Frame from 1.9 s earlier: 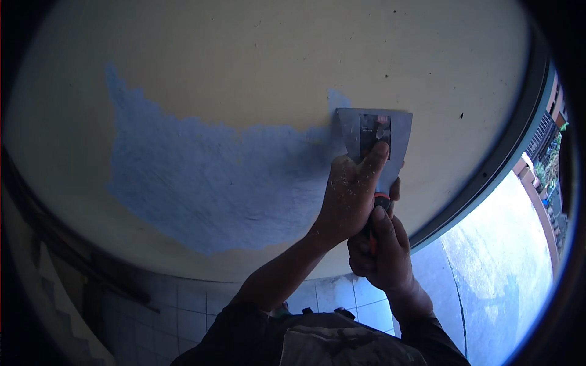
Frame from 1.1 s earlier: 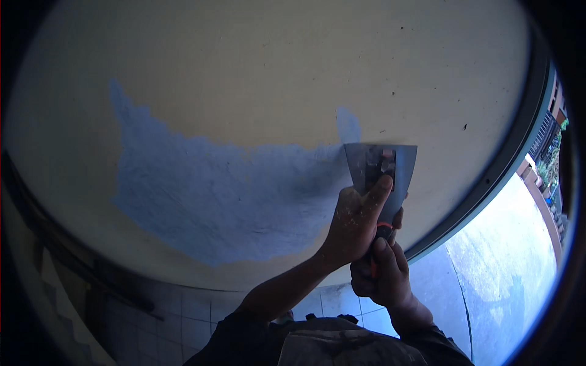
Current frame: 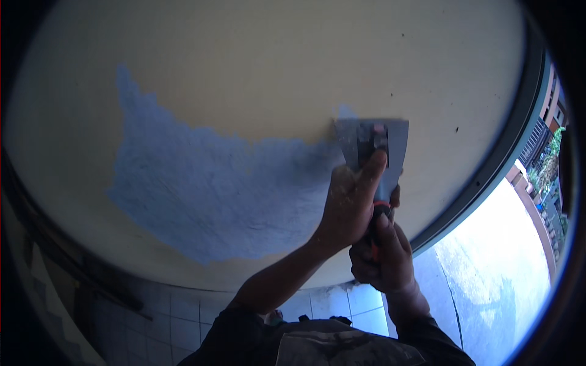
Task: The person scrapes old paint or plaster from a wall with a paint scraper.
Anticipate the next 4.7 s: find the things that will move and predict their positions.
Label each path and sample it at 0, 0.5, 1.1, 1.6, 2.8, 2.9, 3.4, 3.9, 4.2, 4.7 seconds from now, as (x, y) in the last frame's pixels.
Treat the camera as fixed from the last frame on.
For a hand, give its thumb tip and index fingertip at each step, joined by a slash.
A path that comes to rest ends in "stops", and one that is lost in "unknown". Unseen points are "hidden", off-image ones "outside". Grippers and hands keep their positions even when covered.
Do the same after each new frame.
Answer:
metal paint scraper with black and orange handle: (379, 186) (393, 277) (409, 270) (445, 196) (417, 190) (412, 200) (413, 197) (409, 198) (414, 192) (411, 185)
left hand: (383, 155)/(396, 172) (261, 313)/(252, 309) (382, 280)/(369, 256) (314, 168)/(304, 117) (319, 130)/(315, 99) (320, 128)/(317, 96) (317, 114)/(314, 83) (316, 117)/(312, 86) unknown
right hand: (387, 218)/(364, 232) (399, 293)/(394, 289) (406, 258)/(414, 248) (502, 152)/(491, 130) (485, 189)/(475, 197) (468, 187)/(462, 194) (462, 181)/(466, 188) (447, 170)/(458, 169) (451, 162)/(453, 182) (445, 154)/(457, 150)

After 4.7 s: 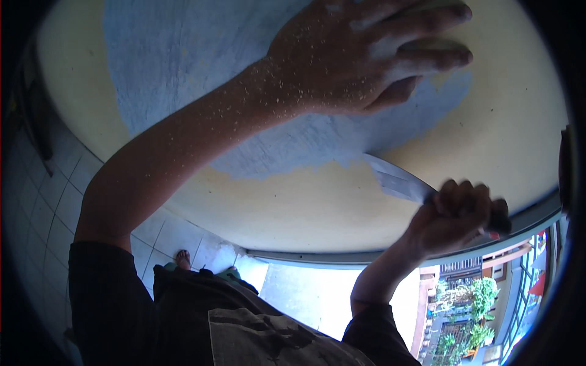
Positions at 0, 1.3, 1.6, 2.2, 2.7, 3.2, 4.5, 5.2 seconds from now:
metal paint scraper with black and orange handle: (430, 196) (422, 208) (404, 208) (402, 213) (406, 194) (391, 168) (219, 283) (239, 227)
right hand: (481, 191)/(491, 197) (463, 202)/(464, 217) (457, 215)/(459, 223) (439, 207)/(451, 216) (479, 196)/(484, 204) (466, 157)/(458, 182) (239, 305)/(242, 281) (245, 239)/(227, 238)

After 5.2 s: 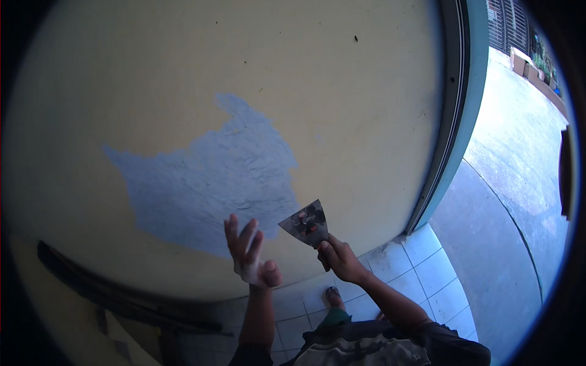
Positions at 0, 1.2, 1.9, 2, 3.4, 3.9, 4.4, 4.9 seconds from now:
metal paint scraper with black and orange handle: (318, 239) (297, 230) (326, 216) (328, 216) (328, 209) stops
left hand: (270, 262)/(253, 228) (180, 228)/(151, 217) (181, 233)/(151, 220) (182, 232)/(152, 219) (178, 229)/(148, 220) (175, 232)/(145, 224) (182, 227)/(152, 219) (179, 232)/(149, 226)
right hand: (325, 241)/(321, 250) (305, 227)/(301, 234) (323, 218)/(321, 228) (324, 217)/(322, 228) (324, 207)/(322, 224) stops

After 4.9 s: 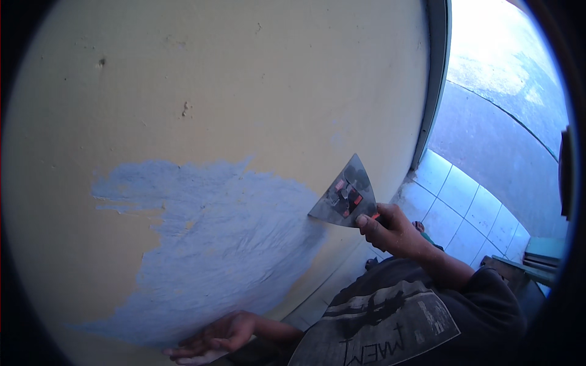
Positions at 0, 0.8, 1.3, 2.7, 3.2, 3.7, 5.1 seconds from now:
metal paint scraper with black and orange handle: (360, 210) (361, 215) (362, 215) (363, 214) (367, 215) (365, 212) (405, 218)
right hand: (360, 219)/(363, 232) (358, 221)/(363, 233) (360, 219)/(361, 232) (362, 219)/(365, 233) (364, 217)/(368, 232) (362, 219)/(366, 231) (407, 246)/(404, 210)

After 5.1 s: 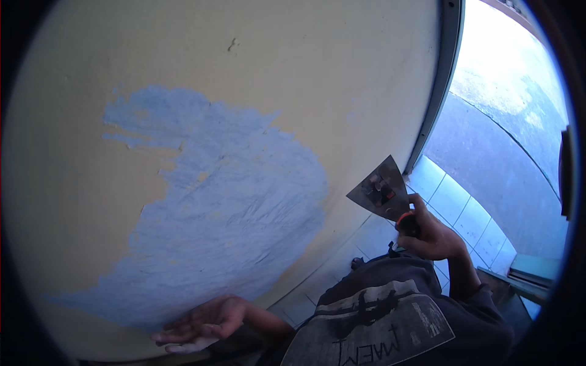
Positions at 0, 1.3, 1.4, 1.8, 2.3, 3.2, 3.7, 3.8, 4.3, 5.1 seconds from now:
metal paint scraper with black and orange handle: (401, 212) (305, 268) (292, 261) (303, 246) (308, 253) (317, 247) (315, 247) (304, 257) (302, 257) (320, 250)
left hand: (201, 330)/(164, 348) (202, 334)/(164, 343) (201, 332)/(163, 341) (198, 318)/(161, 327) (200, 314)/(163, 325) (201, 317)/(165, 329) (202, 320)/(166, 333) (201, 321)/(166, 333) (200, 323)/(165, 337) (195, 334)/(161, 348)
right hand: (401, 240)/(401, 205) (260, 326)/(276, 308) (256, 320)/(267, 304) (263, 303)/(278, 290) (274, 315)/(288, 297) (284, 308)/(300, 291) (281, 312)/(296, 294) (283, 315)/(297, 294) (284, 323)/(297, 304) (292, 303)/(307, 291)

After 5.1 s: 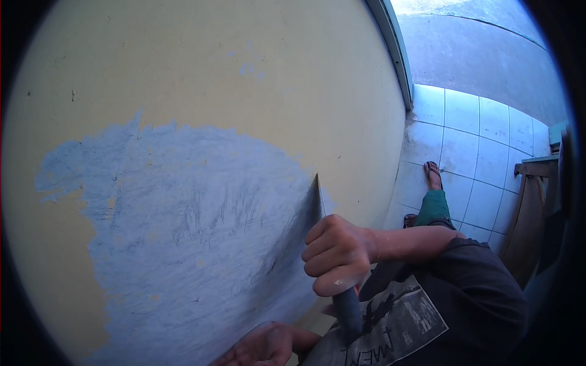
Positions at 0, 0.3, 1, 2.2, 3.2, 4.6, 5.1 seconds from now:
metal paint scraper with black and orange handle: (327, 227) (324, 239) (319, 240) (319, 239) (369, 208) (339, 226) (343, 222)
right hand: (319, 300)/(336, 278) (327, 306)/(341, 281) (325, 311)/(340, 284) (315, 304)/(315, 288) (361, 257)/(367, 231) (344, 272)/(356, 266) (345, 265)/(357, 260)

